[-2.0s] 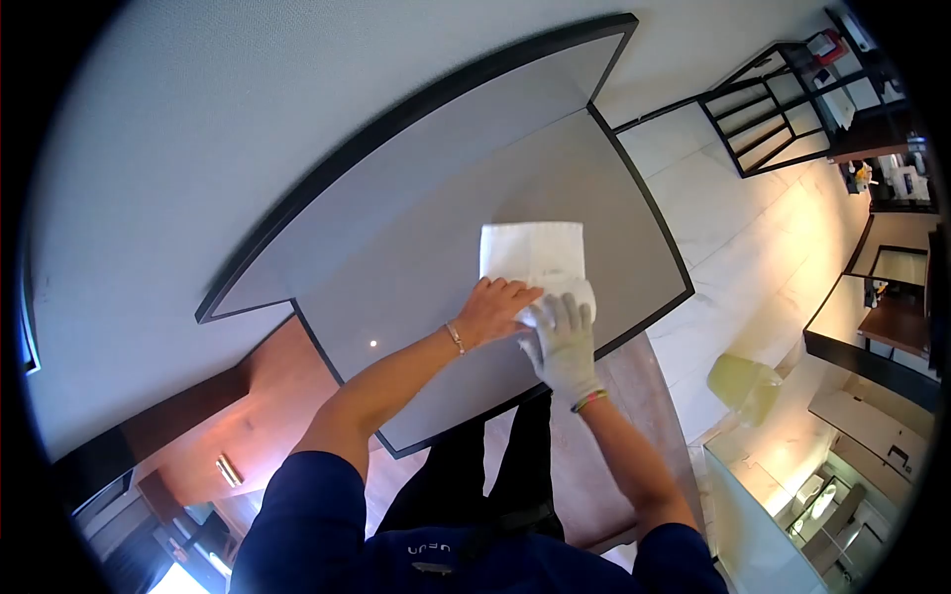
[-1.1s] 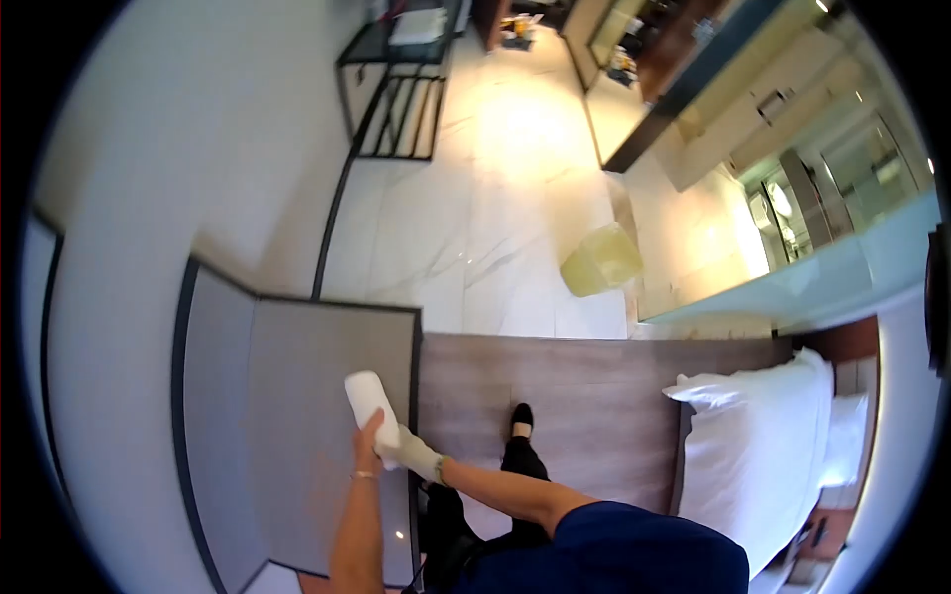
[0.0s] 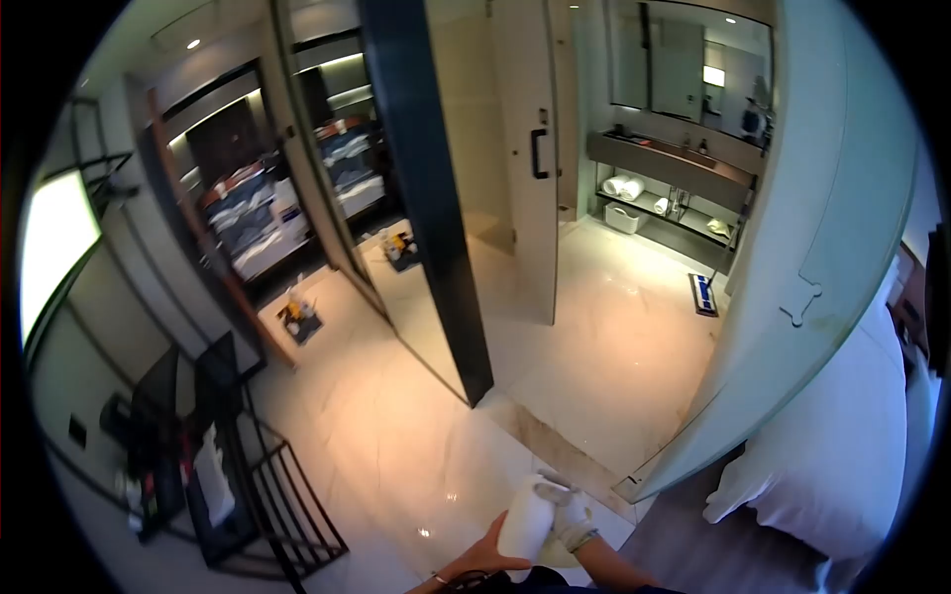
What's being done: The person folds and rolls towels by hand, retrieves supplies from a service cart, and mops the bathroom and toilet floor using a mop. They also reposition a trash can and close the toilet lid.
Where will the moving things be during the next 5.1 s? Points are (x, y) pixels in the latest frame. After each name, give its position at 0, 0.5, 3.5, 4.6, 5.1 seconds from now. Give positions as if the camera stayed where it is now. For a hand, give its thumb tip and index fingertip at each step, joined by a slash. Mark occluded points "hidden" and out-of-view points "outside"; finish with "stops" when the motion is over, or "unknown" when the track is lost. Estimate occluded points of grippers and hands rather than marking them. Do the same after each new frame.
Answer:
small white towel: (529, 520) (531, 347) hidden hidden hidden
blue flat mop: (709, 282) (709, 282) (709, 282) (690, 237) (619, 249)
left hand: (531, 566)/(511, 512) (535, 357)/(528, 335) (651, 198)/(652, 202) (668, 125)/(667, 126) (624, 121)/(616, 117)
right hand: (541, 491)/(542, 476) (549, 318)/(551, 312) (715, 200)/(722, 204) (685, 192)/(685, 193) (631, 193)/(628, 192)

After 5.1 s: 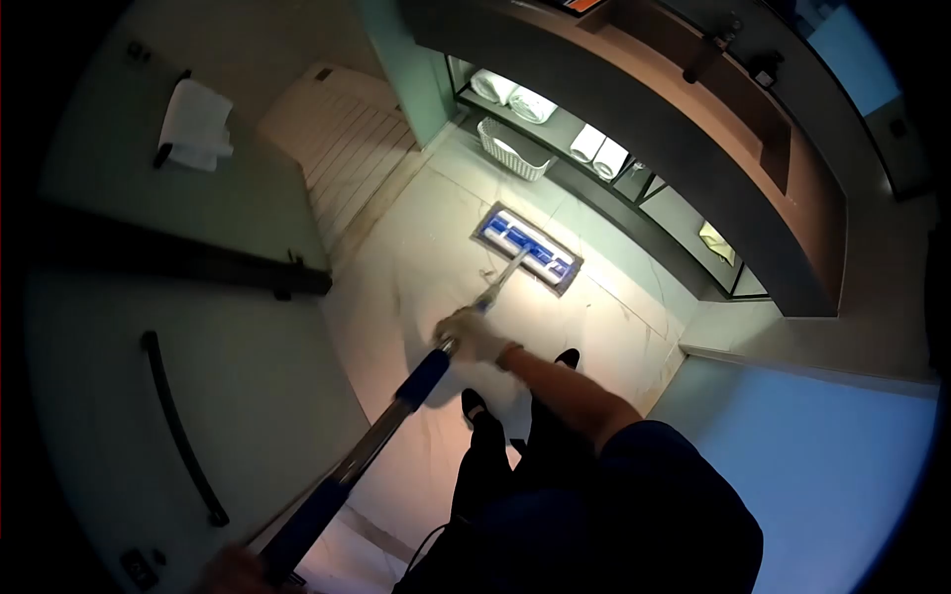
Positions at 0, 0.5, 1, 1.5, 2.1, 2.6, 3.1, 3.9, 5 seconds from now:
blue flat mop: (468, 324) (462, 363) (610, 461) (437, 559) (420, 367) (347, 175) (320, 298) (342, 538) (268, 447)
right hand: (453, 351)/(444, 344) (452, 370)/(442, 362) (573, 427)/(570, 421) (436, 516)/(437, 508) (436, 348)/(431, 342) (374, 189)/(367, 188) (352, 302)/(346, 309) (364, 547)/(361, 544) (296, 435)/(295, 436)

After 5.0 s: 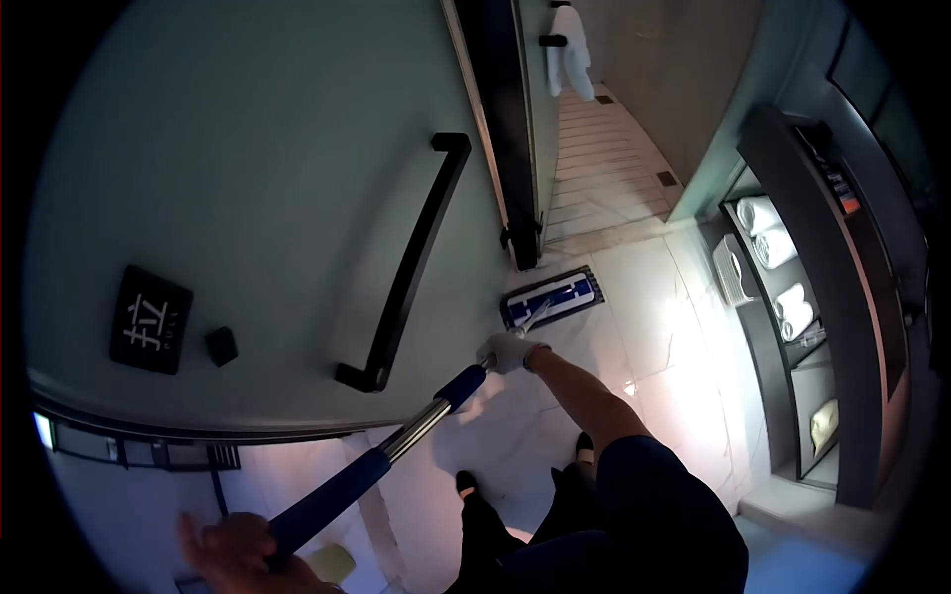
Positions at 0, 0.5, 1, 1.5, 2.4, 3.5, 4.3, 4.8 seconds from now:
blue flat mop: (498, 353) (386, 522) (567, 337) (685, 418) hidden (240, 515) (146, 498) (187, 293)
frosted glass door with black handle: (312, 245) (312, 245) (312, 245) (312, 245) (312, 245) (312, 245) (537, 252) (651, 253)
right hand: (490, 365)/(485, 364) (393, 523)/(399, 514) (518, 359)/(515, 353) (636, 379)/(636, 375) unknown

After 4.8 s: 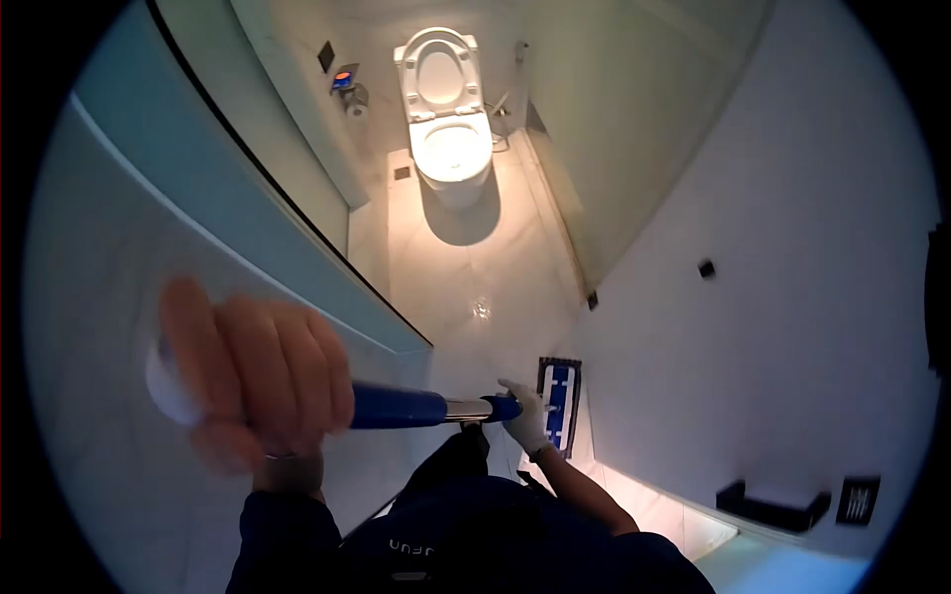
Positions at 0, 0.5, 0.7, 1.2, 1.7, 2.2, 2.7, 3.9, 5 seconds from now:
blue flat mop: (510, 405) (501, 121) (514, 105) (497, 97) (458, 199) (381, 136) (374, 101) (369, 287) (482, 205)
left hand: (256, 468)/(250, 410) (473, 78)/(456, 68) (515, 81)/(514, 73) (512, 87)/(509, 82) (378, 175)/(374, 189) (330, 91)/(337, 84) (378, 69)/(375, 66) (183, 390)/(171, 365) (322, 206)/(301, 190)
right hand: (503, 395)/(505, 381) (494, 179)/(498, 162) (504, 154)/(506, 147) (493, 142)/(493, 142) (460, 274)/(454, 273) (386, 207)/(375, 206) (381, 148)/(381, 143) (387, 337)/(386, 335) (449, 246)/(451, 245)

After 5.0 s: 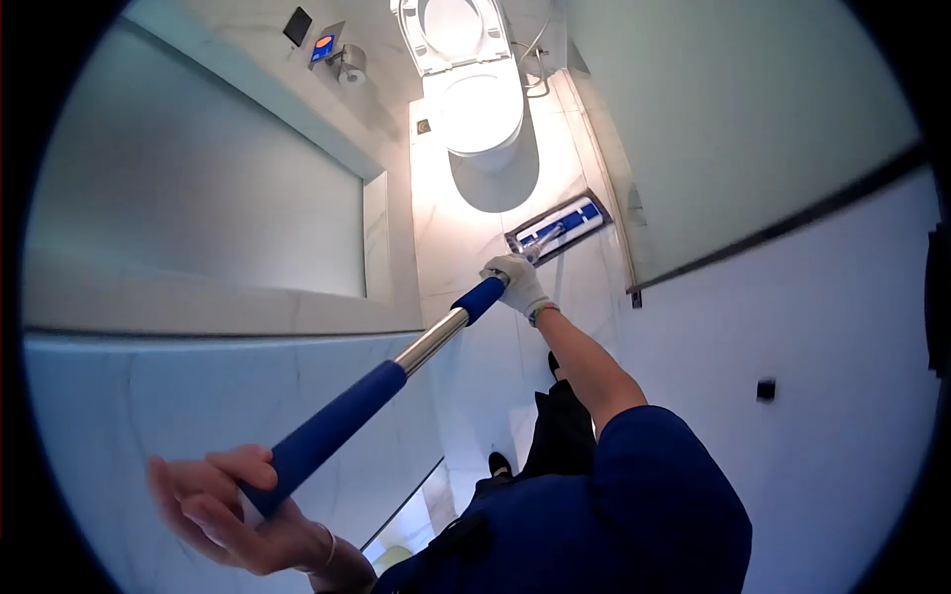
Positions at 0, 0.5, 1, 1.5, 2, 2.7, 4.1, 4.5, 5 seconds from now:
blue flat mop: (504, 276) (424, 578) outside (365, 577) outside (484, 541) (577, 549) (615, 495) (567, 338)
yellow trash can: (392, 560) (392, 560) (392, 560) (392, 560) (392, 560) (392, 560) (446, 456) (505, 289) (548, 190)
left hand: (211, 491)/(181, 443) outside unknown
right hand: (468, 292)/(471, 290) (451, 510)/(444, 505) (460, 532)/(451, 529) (409, 499)/(407, 499) (385, 581)/(379, 570) (484, 589)/(496, 578) (567, 540)/(569, 533) (592, 485)/(606, 472) (594, 370)/(608, 356)

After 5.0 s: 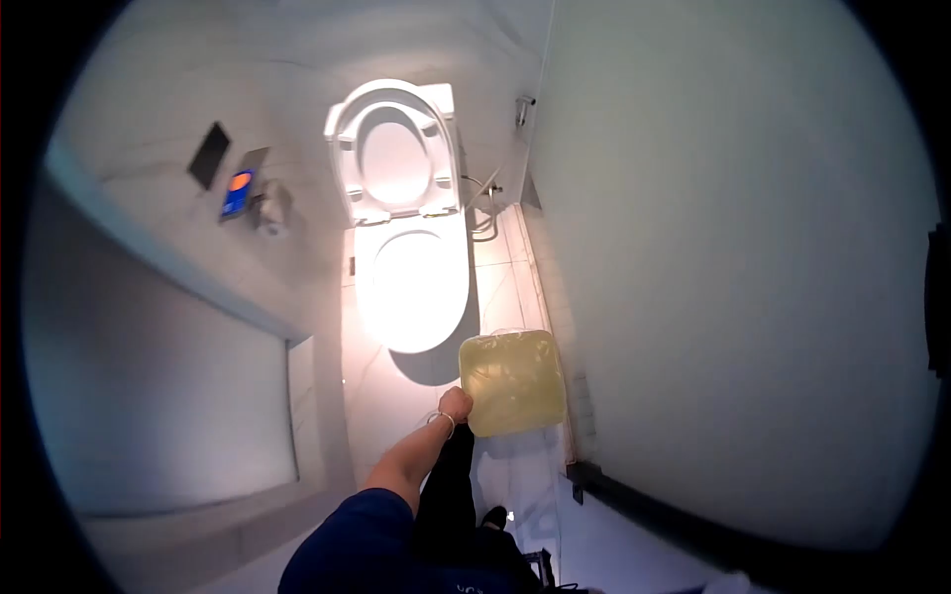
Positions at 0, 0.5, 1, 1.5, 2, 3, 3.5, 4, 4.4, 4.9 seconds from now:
blue flat mop: (541, 569) (536, 485) (530, 516) (525, 513) (519, 511) (578, 568) outside outside outside outside
yellow trash can: (511, 382) (512, 312) (504, 293) stops
white toilet lid and seat: (394, 153) (394, 153) (394, 153) (390, 151) (392, 154) (405, 250) stops
left hand: (466, 397)/(462, 403) (483, 303)/(480, 305) (481, 309)/(473, 284) (392, 104)/(393, 70) (390, 128)/(394, 102) (516, 520)/(522, 449) unknown
right hand: outside/(581, 584) (581, 472)/(593, 463) (585, 464)/(597, 453) (576, 443)/(588, 431) (572, 466)/(585, 453) (550, 581)/(560, 579) outside outside outside outside

